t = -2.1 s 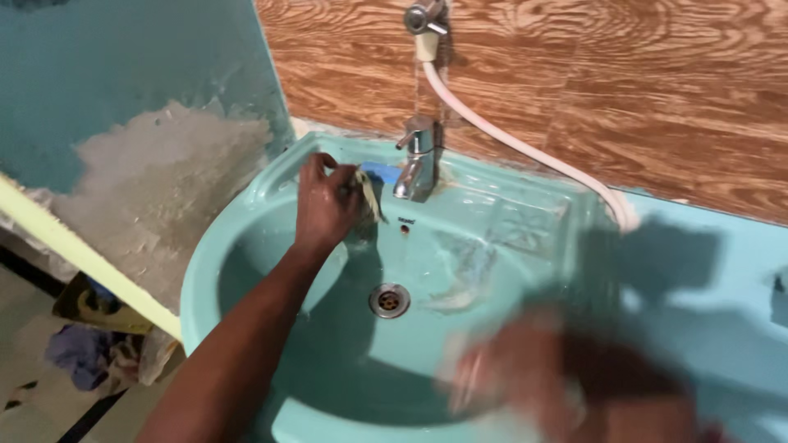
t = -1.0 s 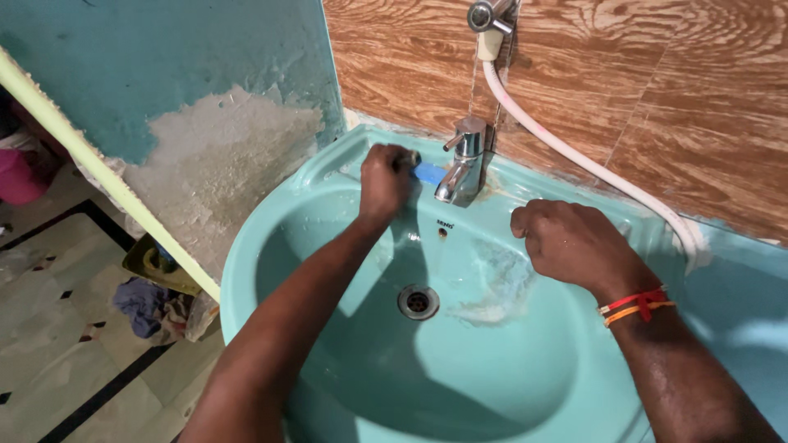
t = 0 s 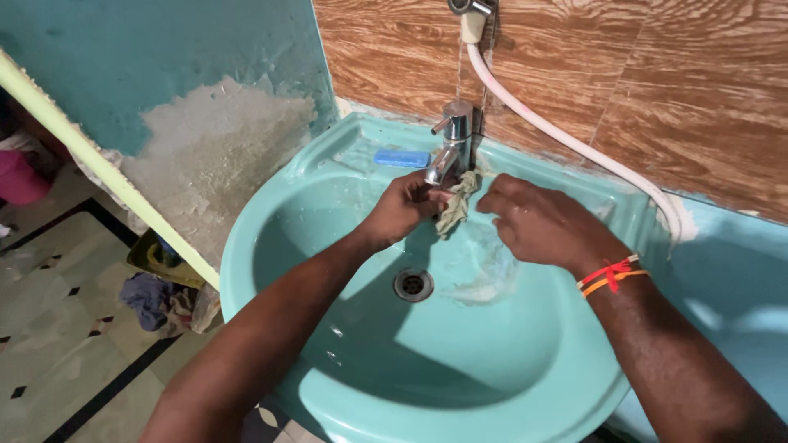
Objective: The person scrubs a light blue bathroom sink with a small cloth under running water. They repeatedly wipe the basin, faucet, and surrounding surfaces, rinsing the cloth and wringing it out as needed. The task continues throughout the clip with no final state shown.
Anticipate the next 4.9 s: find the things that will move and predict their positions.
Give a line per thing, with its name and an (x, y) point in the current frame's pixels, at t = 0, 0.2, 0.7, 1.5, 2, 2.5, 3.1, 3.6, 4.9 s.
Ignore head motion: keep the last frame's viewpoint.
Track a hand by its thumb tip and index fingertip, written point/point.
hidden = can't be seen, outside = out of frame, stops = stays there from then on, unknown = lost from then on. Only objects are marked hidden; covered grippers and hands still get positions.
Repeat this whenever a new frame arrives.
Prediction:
small beige cloth: (457, 203) (452, 214) (447, 213) (426, 194) (437, 207) (447, 221) (449, 233) (429, 237) (502, 206)
left hand: (443, 206)/(453, 185) (433, 191)/(440, 161) (375, 180)/(373, 170) (349, 181)/(362, 155) (346, 178)/(358, 157) (379, 192)/(387, 175) (432, 228)/(435, 200) (419, 220)/(426, 219) (407, 249)/(411, 240)
right hand: (504, 225)/(485, 214) (474, 236)/(449, 206) (472, 205)/(464, 201) (445, 225)/(437, 215) (360, 191)/(354, 175) (480, 233)/(476, 225) (464, 207)/(453, 206) (446, 235)/(448, 228) (528, 159)/(528, 153)

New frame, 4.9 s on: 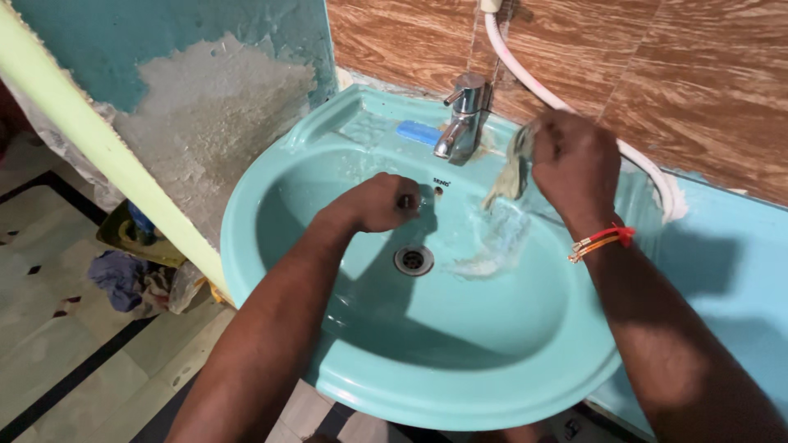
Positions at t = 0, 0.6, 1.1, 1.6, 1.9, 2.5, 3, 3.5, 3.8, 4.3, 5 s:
small beige cloth: (511, 172) (510, 202) (505, 200) (406, 152) (367, 170) (414, 176) (478, 177) (481, 186) (494, 189) (489, 192) (531, 216)
left hand: (409, 216)/(412, 208) (400, 219)/(400, 210) (402, 223)/(411, 210) (362, 216)/(354, 220) (361, 219)/(352, 224) (362, 219)/(355, 222) (411, 202)/(431, 173) (407, 205)/(427, 169) (398, 209)/(425, 171) (396, 213)/(421, 174) (401, 216)/(427, 175)
right hand: (541, 125)/(540, 119) (533, 192)/(512, 180) (522, 199)/(492, 187) (402, 185)/(393, 168) (381, 168)/(379, 153) (426, 197)/(420, 155) (473, 206)/(485, 180) (482, 222)/(486, 167) (495, 231)/(500, 176) (479, 218)/(495, 170) (522, 239)/(548, 194)

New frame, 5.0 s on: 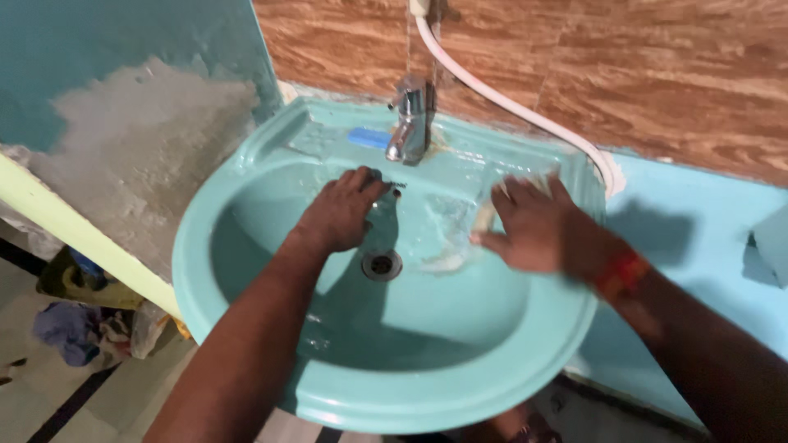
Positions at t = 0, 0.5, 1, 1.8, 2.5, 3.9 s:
small beige cloth: (488, 214) (504, 179) (500, 188) (543, 206) (492, 168) (435, 133)
left hand: (364, 229)/(384, 185) (364, 228)/(384, 186) (361, 231)/(381, 191) (365, 240)/(383, 199) (389, 209)/(421, 182) (387, 214)/(416, 160)
right hand: (481, 238)/(501, 191) (454, 241)/(454, 183) (498, 218)/(510, 173) (488, 260)/(512, 208) (503, 176)/(483, 174) (468, 165)/(439, 149)

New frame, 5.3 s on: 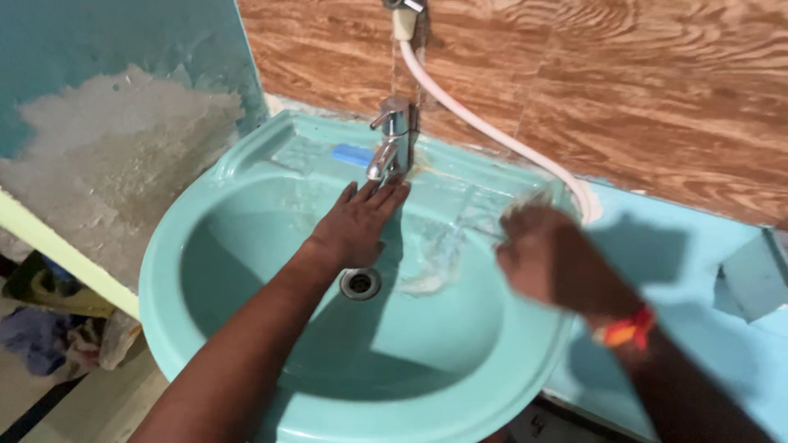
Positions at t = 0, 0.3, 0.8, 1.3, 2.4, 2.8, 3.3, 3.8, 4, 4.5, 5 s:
small beige cloth: (527, 204) (545, 198) (553, 194) (548, 197) (468, 205) (478, 189) (495, 192) (522, 227) (509, 222) (478, 210) (333, 163)
left hand: (381, 248)/(404, 185) (387, 241)/(409, 193) (414, 227)/(439, 182) (411, 232)/(438, 184) (436, 222)/(445, 197) (468, 227)/(479, 196) (493, 240)/(492, 198) (513, 288)/(518, 236) (486, 245)/(496, 211) (449, 263)/(472, 213) (318, 212)/(325, 164)
right hand: (503, 256)/(520, 254) (494, 236)/(503, 194) (517, 239)/(516, 208) (525, 237)/(519, 216) (486, 212)/(459, 174) (533, 177)/(506, 173) (525, 175)/(504, 175) (529, 176)/(508, 178) (530, 175)/(508, 176) (528, 174)/(508, 176) (518, 176)/(504, 177)

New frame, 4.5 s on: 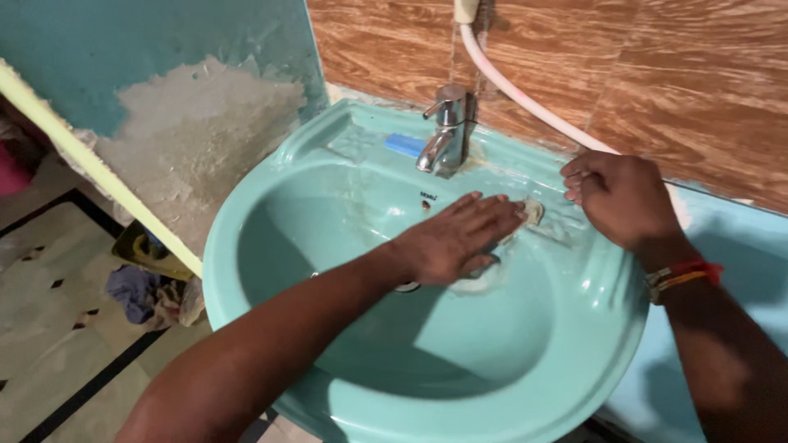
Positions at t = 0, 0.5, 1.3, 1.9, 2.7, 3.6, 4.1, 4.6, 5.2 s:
small beige cloth: (529, 213) (380, 156) (336, 150) (403, 206) hidden (577, 228) (547, 245) (508, 223) (519, 248)
left hand: (494, 266)/(523, 216) (362, 204)/(371, 157) (332, 179)/(327, 145) (406, 236)/(406, 224) (585, 244)/(561, 217) (568, 246)/(574, 212) (527, 252)/(555, 234) (503, 229)/(505, 156) (490, 231)/(491, 172)
right hand: (591, 176)/(567, 177) (579, 178)/(562, 178) (571, 180)/(560, 179) (565, 186)/(556, 181) (582, 188)/(562, 186) (588, 183)/(567, 177) (586, 184)/(566, 181) (510, 251)/(510, 229) (529, 230)/(523, 222)

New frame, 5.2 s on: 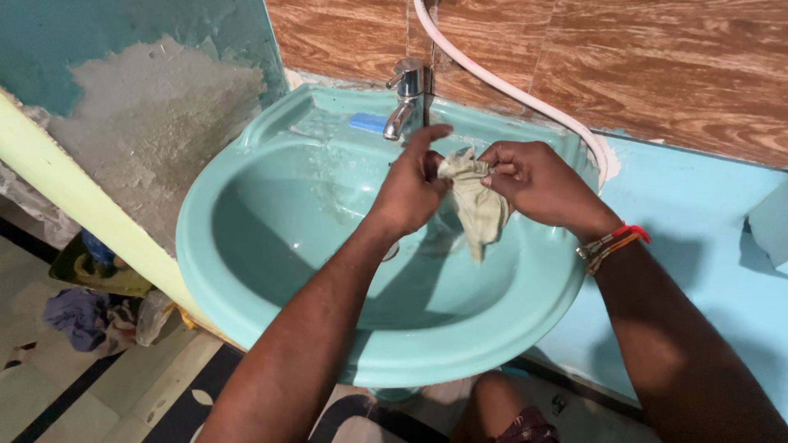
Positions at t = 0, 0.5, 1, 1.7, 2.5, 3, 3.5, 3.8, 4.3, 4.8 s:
small beige cloth: (477, 201) (467, 201) (481, 191) (513, 187) (508, 207) (503, 228) (498, 211) (502, 181) (485, 208) (510, 217)
left hand: (450, 188)/(447, 135) (448, 161)/(463, 169) (442, 184)/(461, 180) (443, 206)/(455, 204) (440, 251)/(447, 247) (440, 255)/(446, 248) (438, 259)/(440, 249) (434, 253)/(440, 250) (431, 250)/(432, 244) (420, 248)/(426, 243)
right hand: (483, 182)/(478, 176) (493, 181)/(486, 172) (520, 157)/(507, 167) (507, 196)/(503, 175) (510, 226)/(514, 197) (520, 255)/(509, 224) (518, 226)/(507, 203) (528, 192)/(509, 171) (496, 211)/(478, 209) (520, 222)/(498, 211)

